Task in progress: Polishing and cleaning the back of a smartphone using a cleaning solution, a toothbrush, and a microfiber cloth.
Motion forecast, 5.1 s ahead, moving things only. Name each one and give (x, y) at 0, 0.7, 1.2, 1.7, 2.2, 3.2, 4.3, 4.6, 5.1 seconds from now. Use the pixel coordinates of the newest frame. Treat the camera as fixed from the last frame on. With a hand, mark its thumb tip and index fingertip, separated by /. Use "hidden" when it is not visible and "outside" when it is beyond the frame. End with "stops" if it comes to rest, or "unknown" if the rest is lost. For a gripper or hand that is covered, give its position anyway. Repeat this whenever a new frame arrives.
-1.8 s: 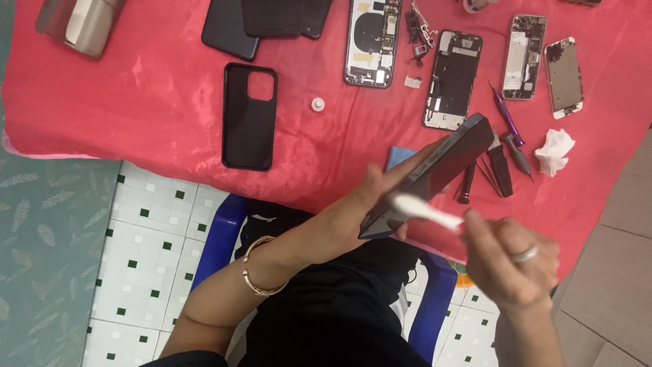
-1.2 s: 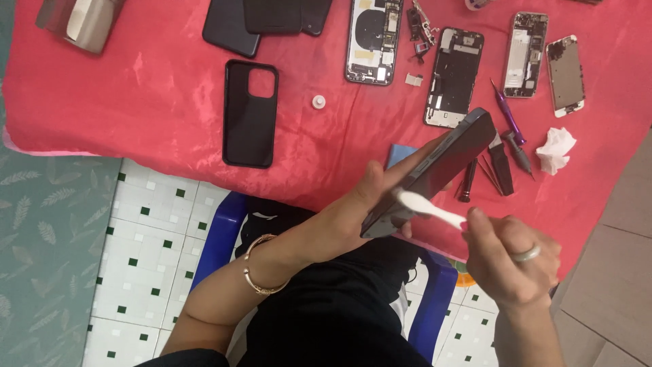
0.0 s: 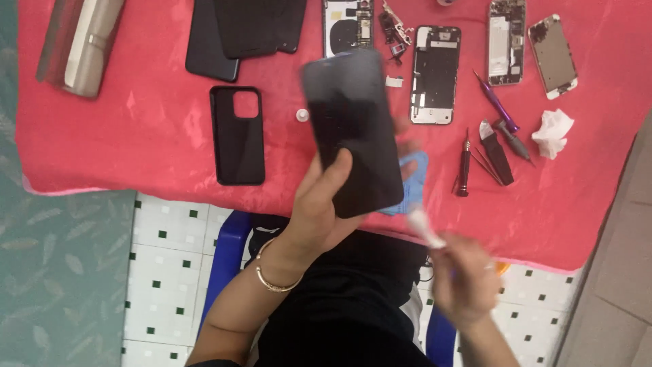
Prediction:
dark blue smartphone: (352, 133) (350, 129) (349, 128) (346, 129) (349, 132) (373, 144) (370, 155) (372, 156) (382, 159)
white toothbrush: (432, 236) (376, 253) (382, 247) (395, 240) (403, 240) (423, 236) (449, 222) (451, 216) (439, 223)
left hand: (350, 151)/(373, 115) (360, 155)/(377, 114) (362, 158)/(387, 124) (357, 158)/(384, 125) (359, 158)/(384, 125) (376, 159)/(411, 147) (368, 158)/(406, 155) (371, 164)/(406, 144) (382, 164)/(417, 147)
right hand: (435, 251)/(449, 243) (395, 253)/(395, 246) (397, 251)/(400, 240) (410, 251)/(414, 238) (418, 251)/(422, 237) (436, 241)/(429, 215) (505, 191)/(471, 193) (507, 184)/(472, 189) (487, 188)/(456, 196)

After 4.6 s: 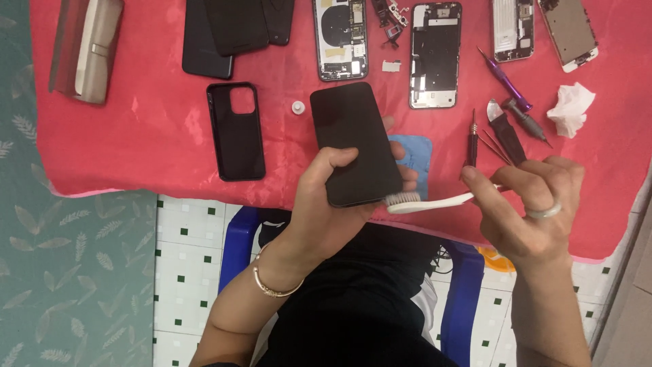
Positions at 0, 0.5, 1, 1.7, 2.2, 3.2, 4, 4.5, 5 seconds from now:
dark blue smartphone: (356, 144) (365, 146) (361, 145) (357, 146) (356, 149) (355, 149) (358, 147) (340, 140) (346, 142)
white toothbrush: (446, 202) (434, 210) (444, 210) (440, 208) (442, 211) (443, 208) (426, 214) (444, 205) (406, 205)
left hand: (353, 152)/(391, 129) (363, 151)/(402, 131) (360, 152)/(398, 146) (356, 156)/(394, 133) (354, 158)/(397, 132) (355, 154)/(399, 130) (359, 155)/(399, 131) (334, 139)/(378, 117) (337, 139)/(388, 108)
right hand: (505, 165)/(466, 173) (484, 171)/(450, 181) (499, 177)/(465, 178) (487, 172)/(461, 178) (492, 175)/(463, 183) (485, 169)/(462, 177) (465, 186)/(444, 188) (459, 215)/(458, 190) (428, 207)/(429, 196)

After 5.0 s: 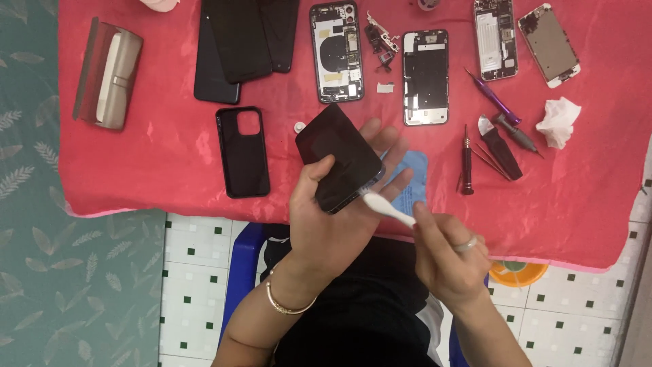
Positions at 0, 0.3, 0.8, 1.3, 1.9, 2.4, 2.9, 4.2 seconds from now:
white toothbrush: (401, 216) (411, 207) (408, 210) (411, 212) (411, 211) (418, 207) (415, 207) (390, 224)
right hand: (423, 218)/(421, 207) (436, 212)/(431, 200) (428, 214)/(428, 204) (434, 214)/(431, 203) (435, 212)/(431, 201) (459, 218)/(453, 198) (439, 215)/(442, 203) (411, 222)/(409, 214)

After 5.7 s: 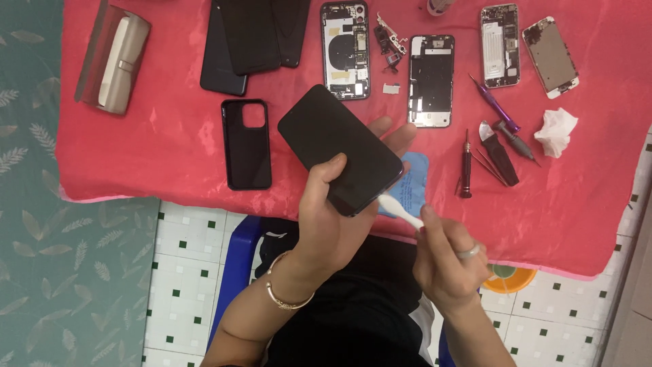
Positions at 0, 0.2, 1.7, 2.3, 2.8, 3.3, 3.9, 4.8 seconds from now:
dark blue smartphone: (340, 150) (337, 149) (333, 150) (344, 153) (344, 152) (319, 155) (312, 152) (310, 155)
white toothbrush: (411, 218) (404, 219) (446, 218) (396, 222) (375, 240) (391, 240) (394, 240) (410, 225)
left hand: (345, 156)/(392, 126) (343, 156)/(388, 129) (335, 156)/(368, 121) (342, 159)/(390, 129) (347, 164)/(393, 135) (340, 180)/(379, 136) (334, 179)/(375, 147) (351, 187)/(351, 171)
right hand: (436, 220)/(429, 210) (417, 231)/(417, 209) (446, 222)/(458, 217) (412, 225)/(415, 214) (404, 240)/(400, 225) (411, 238)/(409, 233) (418, 236)/(414, 230) (426, 236)/(427, 216)

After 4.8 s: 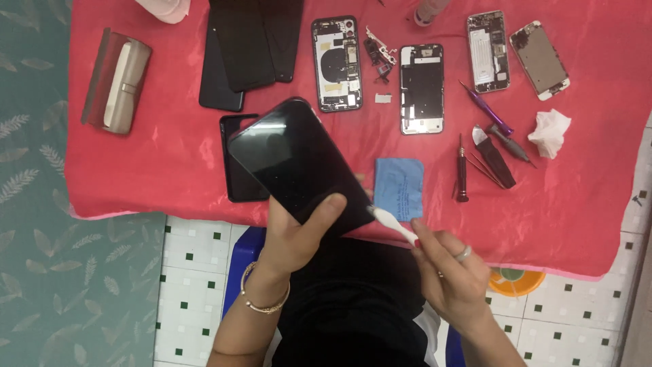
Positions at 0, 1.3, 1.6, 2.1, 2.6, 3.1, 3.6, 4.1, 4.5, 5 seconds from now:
dark blue smartphone: (302, 167) (327, 161) (359, 177) (360, 173) (365, 181) (370, 181) (372, 185) (363, 172) (362, 177) (357, 173)
white toothbrush: (403, 231) (392, 205) (410, 179) (396, 176) (389, 214) (381, 241) (410, 216) (395, 230) (424, 212) (404, 227)
left hand: (341, 197)/(342, 181) (355, 185)/(368, 163) (375, 198)/(386, 181) (347, 185)/(381, 203) (339, 183)/(380, 204) (348, 178)/(390, 190) (353, 186)/(382, 153) (345, 180)/(362, 140) (353, 209)/(355, 143) (362, 224)/(351, 138)
right hand: (420, 242)/(419, 222) (401, 224)/(403, 199) (413, 201)/(418, 176) (408, 189)/(406, 170) (417, 205)/(405, 205) (407, 230)/(394, 223) (436, 214)/(423, 207) (438, 216)/(419, 213) (453, 200)/(440, 202) (445, 214)/(428, 208)

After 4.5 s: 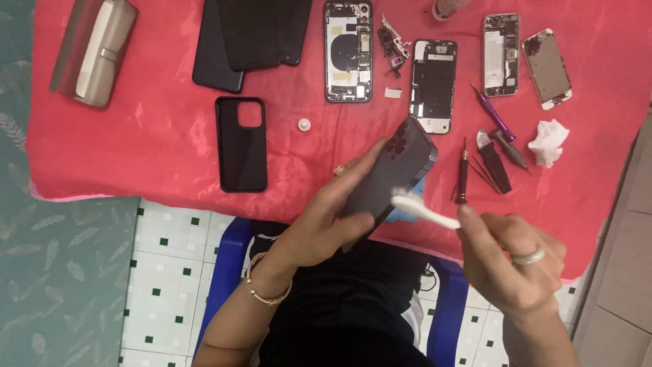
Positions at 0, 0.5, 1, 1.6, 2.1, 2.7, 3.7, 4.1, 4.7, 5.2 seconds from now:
dark blue smartphone: (388, 181) (383, 178) (388, 183) (392, 187) (391, 188) (396, 187) (401, 196) (384, 184) (385, 184) (407, 204)
white toothbrush: (443, 220) (419, 233) (457, 213) (443, 225) (426, 235) (427, 239) (504, 161) (454, 188) (422, 226) (475, 150)
left hand: (378, 216)/(382, 144) (386, 233)/(379, 139) (387, 238)/(383, 141) (390, 243)/(394, 151) (390, 246)/(397, 154) (393, 246)/(402, 153) (403, 249)/(407, 158) (392, 234)/(385, 151) (391, 236)/(389, 151) (407, 250)/(409, 161)
right hand: (473, 210)/(463, 212) (462, 223)/(449, 217) (486, 210)/(473, 206) (476, 219)/(469, 213) (476, 225)/(454, 221) (467, 229)/(452, 226) (445, 194)/(467, 135) (463, 210)/(466, 178) (454, 233)/(444, 208) (436, 198)/(425, 146)

